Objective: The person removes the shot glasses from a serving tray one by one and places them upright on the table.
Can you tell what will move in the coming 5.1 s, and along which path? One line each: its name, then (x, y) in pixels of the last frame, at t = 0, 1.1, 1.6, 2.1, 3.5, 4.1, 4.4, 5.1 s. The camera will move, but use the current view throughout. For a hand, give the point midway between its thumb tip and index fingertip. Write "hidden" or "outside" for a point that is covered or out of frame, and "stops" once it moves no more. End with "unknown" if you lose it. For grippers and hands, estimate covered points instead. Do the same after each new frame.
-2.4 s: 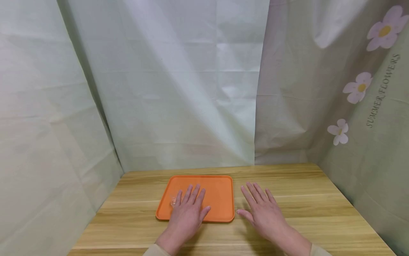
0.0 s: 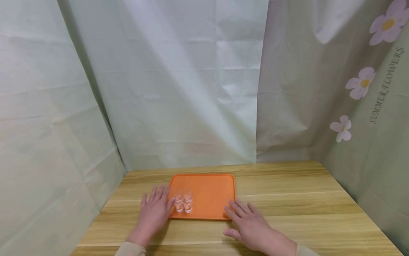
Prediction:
orange serving tray: (199, 196) (200, 196) (202, 195) (206, 195) (218, 193) (222, 194) stops
left hand: (164, 193) (158, 204) (159, 206) (163, 207) (178, 206) (182, 206) (183, 203) (179, 201)

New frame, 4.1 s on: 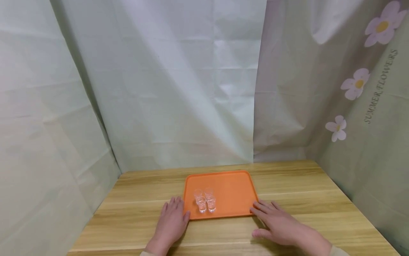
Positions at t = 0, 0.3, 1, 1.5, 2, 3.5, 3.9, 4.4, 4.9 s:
clear shot glass: (212, 205) (212, 205) (212, 205) (212, 205) (212, 205) (232, 196) (246, 186) (261, 183) (265, 185)
right hand: (244, 221) (235, 211) (212, 201) (207, 202) (204, 204) (224, 196) (238, 187) (253, 182) (258, 184)

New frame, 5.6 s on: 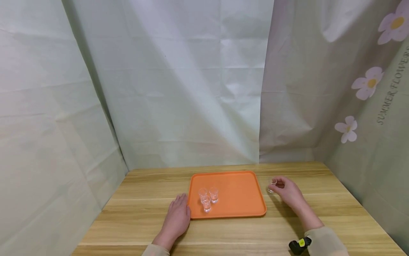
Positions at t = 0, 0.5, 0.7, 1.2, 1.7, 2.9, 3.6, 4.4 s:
clear shot glass: (214, 196) (214, 196) (214, 196) (214, 196) (214, 196) (215, 196) (233, 194) (258, 195)
right hand: (265, 185) (265, 179) (262, 175) (233, 180) (210, 189) (206, 197) (224, 193) (248, 195)

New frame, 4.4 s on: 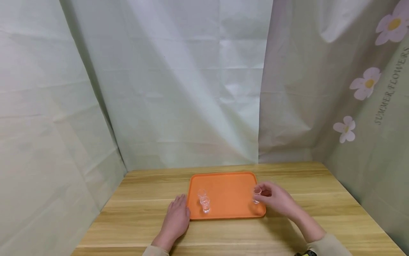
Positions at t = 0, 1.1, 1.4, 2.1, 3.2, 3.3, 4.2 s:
clear shot glass: (257, 196) (284, 190) (283, 188) (280, 187) hidden hidden (279, 188)
right hand: (247, 195) (275, 188) (275, 185) (273, 185) (256, 175) (248, 177) (202, 201)

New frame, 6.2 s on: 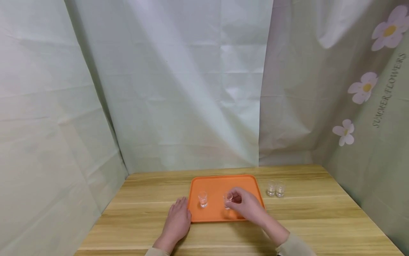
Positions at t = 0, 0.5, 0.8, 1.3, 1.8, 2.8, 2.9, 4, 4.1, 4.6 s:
clear shot glass: (228, 201) (246, 197) (256, 197) (269, 197) (273, 198) stops
right hand: (220, 202) (237, 197) (247, 198) (261, 198) (266, 198) (267, 192) (267, 190) (213, 196) (210, 196) (198, 196)

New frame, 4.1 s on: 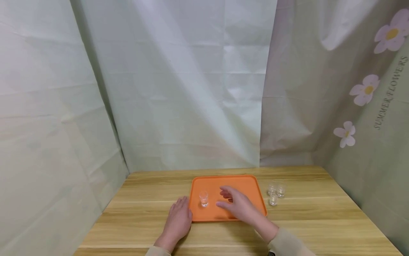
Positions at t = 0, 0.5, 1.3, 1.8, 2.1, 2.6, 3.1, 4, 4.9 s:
clear shot glass: (204, 200) (204, 200) (205, 199) (204, 199) (204, 199) (208, 199) (222, 198) (256, 199) (283, 195)
right hand: (211, 196) (200, 195) (196, 198) (196, 200) (196, 201) (199, 200) (213, 198) (248, 201) (275, 195)

